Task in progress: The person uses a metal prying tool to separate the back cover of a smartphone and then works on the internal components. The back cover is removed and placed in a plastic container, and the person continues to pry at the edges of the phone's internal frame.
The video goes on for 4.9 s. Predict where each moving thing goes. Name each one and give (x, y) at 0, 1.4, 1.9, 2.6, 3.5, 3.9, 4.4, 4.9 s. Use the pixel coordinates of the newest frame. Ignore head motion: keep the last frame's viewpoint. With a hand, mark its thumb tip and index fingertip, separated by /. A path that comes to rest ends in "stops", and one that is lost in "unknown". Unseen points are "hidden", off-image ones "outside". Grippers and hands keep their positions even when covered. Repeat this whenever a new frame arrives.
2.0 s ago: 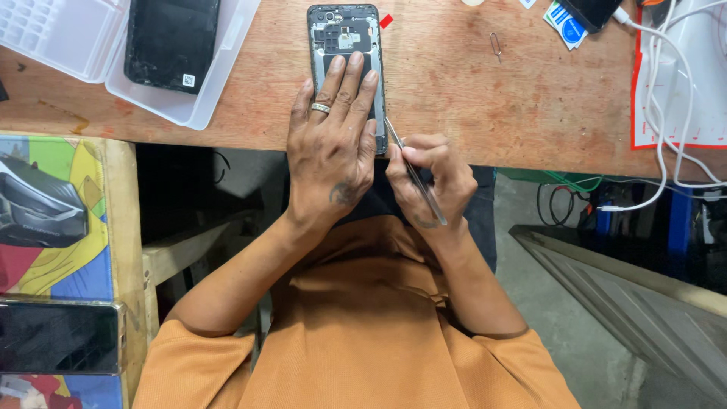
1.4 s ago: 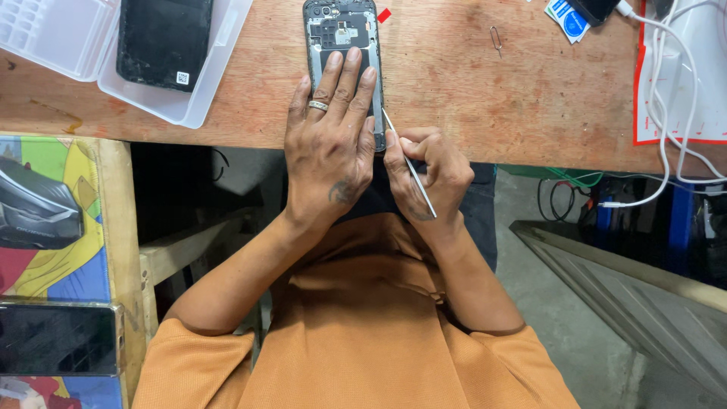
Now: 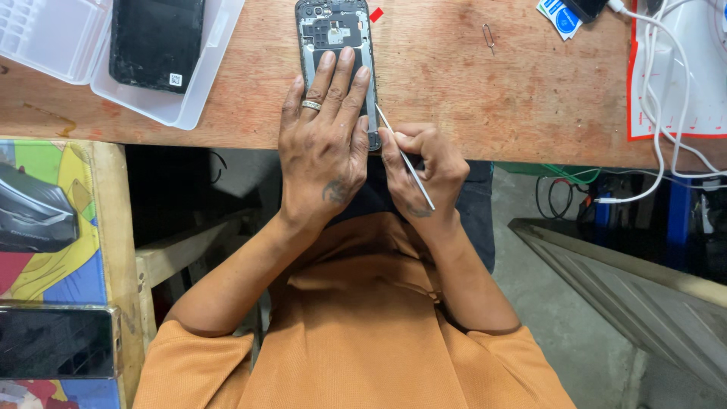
metal tweezers: (406, 158) (420, 117) (467, 134) (431, 156) (398, 151) (406, 145) (400, 153) (400, 157)
left hand: (361, 121)/(361, 68) (362, 122)/(362, 71) (386, 129)/(398, 109) (317, 89)/(297, 110) (361, 112)/(361, 63) stops
right hand: (387, 127)/(404, 142) (405, 110)/(408, 100) (442, 135)/(429, 132) (405, 141)/(416, 130) (380, 123)/(391, 132) (385, 117)/(399, 126) (383, 127)/(394, 137) (382, 131)/(393, 135)

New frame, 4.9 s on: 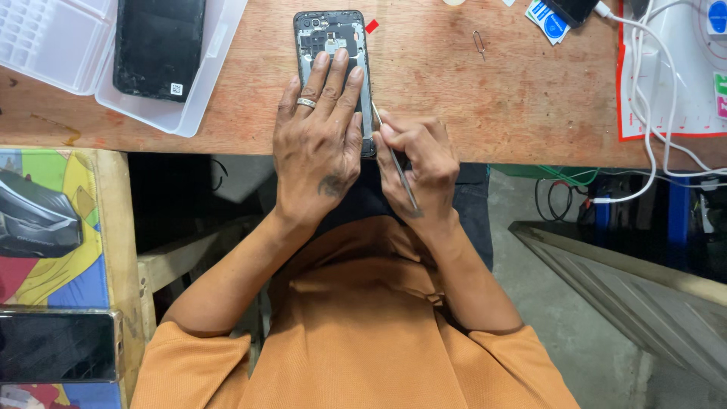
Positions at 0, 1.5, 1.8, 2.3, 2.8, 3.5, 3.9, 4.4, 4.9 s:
metal tweezers: (395, 158) (402, 162) (393, 166) (395, 150) (395, 156) (392, 140) (396, 156) (386, 147) (388, 145)
right hand: (377, 133)/(388, 136) (383, 139)/(390, 139) (380, 141)/(385, 142) (377, 127)/(384, 127) (378, 135)/(385, 135) (375, 119)/(380, 112) (381, 136)/(387, 130) (372, 133)/(377, 122) (372, 122)/(376, 113)

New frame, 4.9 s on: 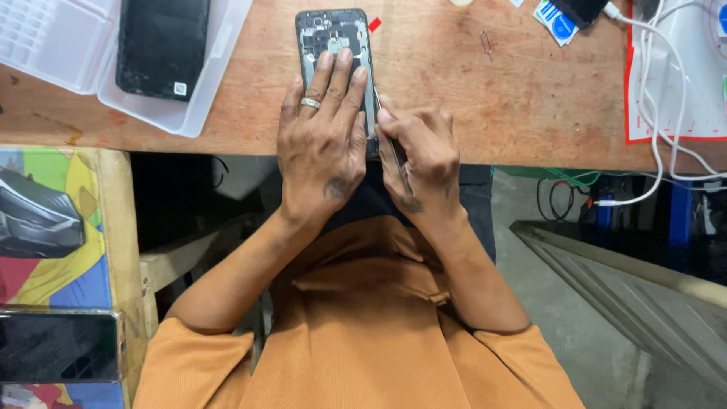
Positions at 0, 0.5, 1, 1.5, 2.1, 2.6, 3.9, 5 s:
opened smartphone frame: (336, 84) (336, 84) (336, 84) (336, 84) (336, 84) (336, 84) (336, 84) (324, 70)
metal tweezers: (393, 144) (394, 137) (395, 124) (399, 177) (430, 151) (426, 147) (452, 99) (396, 164)
left hand: (359, 116)/(360, 67) (360, 113)/(362, 65) (361, 113)/(363, 65) (359, 115)/(360, 65) (383, 95)/(371, 86) (384, 87)/(368, 83) (362, 161)/(338, 98) (307, 131)/(314, 85)
right hand: (378, 121)/(381, 112) (380, 119)/(382, 107) (377, 105)/(381, 95) (384, 160)/(387, 151) (412, 141)/(421, 129) (407, 139)/(417, 122) (424, 106)/(426, 77) (376, 164)/(371, 145)

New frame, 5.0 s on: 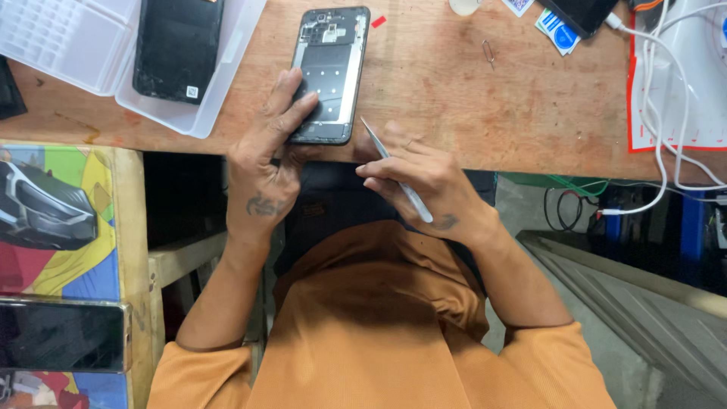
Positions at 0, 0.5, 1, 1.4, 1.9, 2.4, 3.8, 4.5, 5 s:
opened smartphone frame: (327, 76) (335, 98) (326, 88) (331, 92) (351, 99) (345, 91) stops
metal tweezers: (396, 170) (431, 55) (433, 71) (410, 142) (439, 101) (438, 94) (430, 81) (456, 87) (430, 152)
left hand: (309, 137)/(316, 92) (325, 163)/(321, 119) (293, 155)/(303, 108) (301, 162)/(309, 109) (365, 180)/(262, 84) (355, 112)/(314, 62) (354, 111)/(310, 62) (345, 102)/(308, 56) (359, 112)/(315, 65)
right hand: (376, 170)/(372, 151) (394, 41)/(403, 29) (367, 114)/(401, 64) (378, 147)/(388, 140) (381, 124)/(414, 92) (388, 102)/(411, 92) (382, 96)/(406, 87) (408, 101)/(433, 93) (418, 145)/(421, 117)

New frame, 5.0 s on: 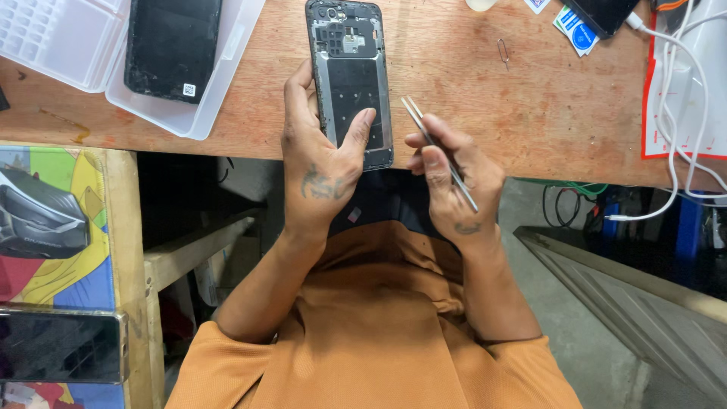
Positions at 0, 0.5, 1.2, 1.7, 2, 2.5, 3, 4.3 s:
opened smartphone frame: (350, 86) (350, 100) (344, 121) (340, 122) (341, 117) (342, 121) (342, 123) (343, 127)
metal tweezers: (440, 155) (433, 140) (423, 156) (412, 154) (415, 141) (429, 147) (421, 158) (418, 151)
left hand: (368, 112)/(324, 62) (361, 120)/(330, 77) (360, 122)/(338, 104) (359, 127)/(335, 104) (357, 121)/(333, 100) (358, 124)/(338, 105) (358, 126)/(336, 108) (361, 130)/(339, 106)
right hand: (428, 148)/(430, 119) (421, 137)/(415, 101) (415, 136)/(404, 117) (404, 129)/(396, 116) (399, 130)/(398, 105) (416, 133)/(408, 111) (407, 140)/(401, 121) (401, 132)/(399, 115)

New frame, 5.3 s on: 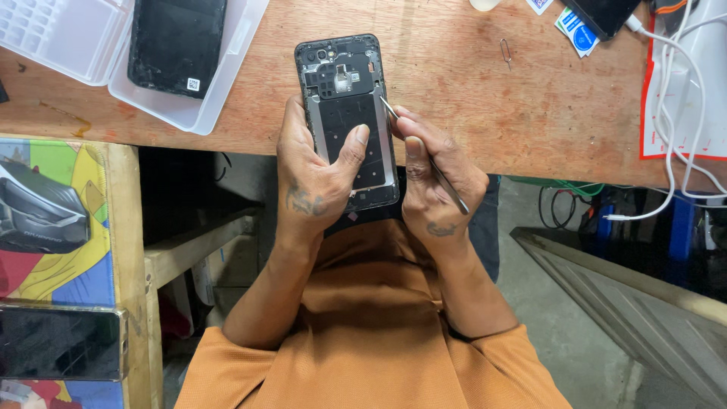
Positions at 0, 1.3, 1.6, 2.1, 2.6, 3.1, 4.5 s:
opened smartphone frame: (346, 123) (344, 123) (347, 123) (344, 125) (349, 126) (350, 128) (366, 133)
metal tweezers: (425, 156) (421, 163) (425, 159) (422, 161) (454, 110) (454, 92) (453, 87)
left hand: (365, 128)/(345, 99) (362, 125)/(341, 102) (364, 127)/(344, 100) (362, 127)/(341, 98) (369, 131)/(349, 97) (367, 132)/(348, 98) (383, 140)/(360, 112)
right hand: (410, 135)/(405, 119) (408, 140)/(403, 126) (411, 139)/(407, 124) (412, 137)/(405, 123) (440, 133)/(430, 96) (427, 77)/(425, 70) (419, 97)/(433, 86)

